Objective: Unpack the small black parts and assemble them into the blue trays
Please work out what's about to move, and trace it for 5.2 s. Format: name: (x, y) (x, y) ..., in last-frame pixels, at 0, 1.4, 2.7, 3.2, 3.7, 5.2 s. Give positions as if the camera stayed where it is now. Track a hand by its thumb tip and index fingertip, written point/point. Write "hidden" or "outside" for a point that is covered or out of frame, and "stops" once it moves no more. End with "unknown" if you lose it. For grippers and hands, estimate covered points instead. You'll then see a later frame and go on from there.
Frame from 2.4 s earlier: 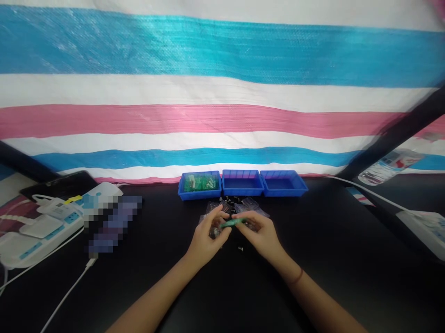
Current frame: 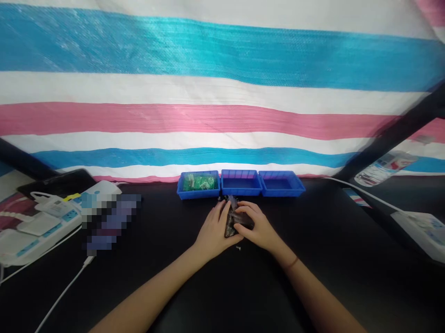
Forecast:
small clear plastic parts bag: (235, 220) (231, 216) (236, 216) (240, 209) (241, 184) (241, 184)
left hand: (240, 235)/(232, 202) (226, 217)/(228, 221) (228, 216)/(234, 209) (226, 214)/(228, 203) (215, 217)/(220, 211) (226, 214)/(226, 205)
right hand: (239, 224)/(236, 212) (238, 218)/(235, 213) (244, 217)/(238, 216) (248, 204)/(245, 197) (248, 202)/(244, 197) (241, 218)/(232, 214)

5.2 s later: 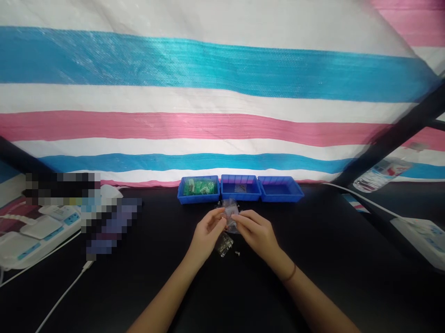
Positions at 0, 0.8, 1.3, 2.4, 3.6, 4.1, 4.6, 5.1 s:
small clear plastic parts bag: (232, 216) (231, 220) (228, 220) (242, 189) stops
shiny clear bag of small parts: (224, 245) (224, 245) (224, 245) (224, 239) (228, 218) (228, 218) (229, 213) (230, 218)
left hand: (225, 219)/(225, 209) (219, 215)/(225, 209) (225, 222)/(227, 213) (225, 245)/(224, 234) (223, 220)/(224, 212) (226, 222)/(223, 208) (226, 220)/(224, 208) (226, 223)/(228, 216)
right hand: (240, 223)/(231, 218) (241, 220)/(236, 220) (235, 224)/(230, 218) (247, 208)/(245, 206) (238, 222)/(233, 220) (235, 222)/(233, 218) (239, 224)/(232, 223) (234, 223)/(232, 219)

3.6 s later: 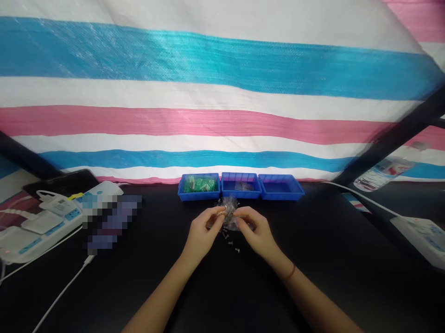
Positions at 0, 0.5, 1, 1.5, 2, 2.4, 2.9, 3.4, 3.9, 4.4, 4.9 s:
shiny clear bag of small parts: (229, 215) (229, 216) (230, 210) (230, 215) (232, 215) (230, 214) (240, 186) stops
small clear plastic parts bag: hidden hidden hidden hidden hidden hidden (218, 219) (216, 220) (228, 216) stops
left hand: (223, 217)/(225, 210) (226, 219)/(223, 205) (226, 217)/(224, 206) (227, 220)/(228, 213) (220, 213)/(219, 200) (225, 218)/(226, 211) (216, 217)/(213, 207) (214, 214)/(217, 214) (223, 223)/(229, 213) (224, 220)/(232, 215) (225, 219)/(228, 213)
right hand: (238, 219)/(233, 217) (235, 219)/(233, 215) (240, 221)/(232, 220) (235, 220)/(233, 216) (241, 216)/(238, 215) (238, 217)/(232, 217) (245, 187)/(243, 181) (237, 214)/(233, 211) (238, 217)/(239, 203) (235, 222)/(231, 216) (235, 219)/(231, 219)

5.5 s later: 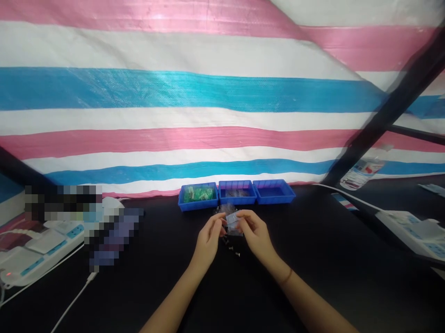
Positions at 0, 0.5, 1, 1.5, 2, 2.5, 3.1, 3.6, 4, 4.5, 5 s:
small clear plastic parts bag: (232, 220) (228, 217) (228, 221) (236, 193) stops
small clear plastic parts bag: hidden hidden hidden (216, 228) (214, 226) (227, 223) (226, 219) (227, 219) (229, 224) (227, 216) (227, 218)
left hand: (219, 220)/(224, 215) (222, 221)/(220, 210) (225, 223)/(226, 217) (215, 222)/(215, 217) (214, 228)/(214, 215) (224, 225)/(225, 221) (215, 215)/(221, 213) (224, 223)/(226, 221) (219, 217)/(227, 217) (223, 222)/(221, 210) (225, 222)/(225, 215)
right hand: (240, 219)/(236, 217) (234, 224)/(233, 213) (235, 224)/(228, 222) (242, 193)/(240, 189) (239, 217)/(236, 213) (231, 226)/(226, 224) (236, 224)/(230, 220) (234, 223)/(231, 213) (237, 220)/(234, 219) (235, 225)/(229, 222) (236, 221)/(232, 218)

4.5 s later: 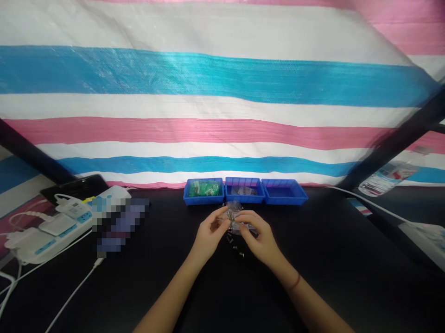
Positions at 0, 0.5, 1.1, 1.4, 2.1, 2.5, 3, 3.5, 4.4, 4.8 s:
small clear plastic parts bag: (234, 216) (233, 217) (243, 192) stops
small bluish plastic parts bag: hidden hidden (241, 225) (238, 226) (235, 225) (236, 222) stops
left hand: (229, 220)/(227, 208) (231, 221)/(231, 214) (235, 232)/(237, 225) (231, 230)/(234, 224) (229, 228)/(232, 221) (231, 227)/(233, 221) (228, 223)/(232, 223) (227, 219)/(230, 213) (228, 220)/(232, 220) (229, 222)/(228, 210)
right hand: (242, 225)/(235, 222) (242, 221)/(239, 218) (249, 224)/(242, 215) (247, 223)/(239, 225) (240, 231)/(234, 224) (243, 220)/(238, 219) (239, 224)/(236, 221) stops

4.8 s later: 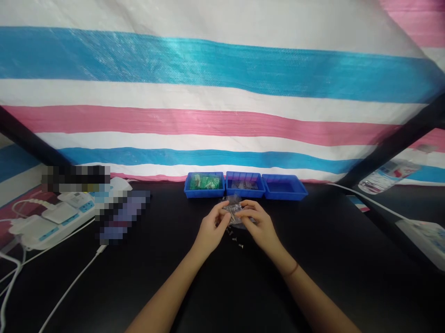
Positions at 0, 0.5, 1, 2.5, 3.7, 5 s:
small bluish plastic parts bag: (234, 213) (234, 213) (234, 212) (242, 186) stops
left hand: (229, 215)/(229, 203) (230, 216)/(230, 205) (230, 215)/(230, 207) (232, 223)/(235, 217) (230, 216)/(233, 214) (231, 216)/(229, 205)
right hand: (242, 215)/(235, 216) (238, 217)/(237, 208) (244, 214)/(235, 214) (245, 221)/(237, 215) (240, 220)/(236, 215) (240, 219)/(240, 206)

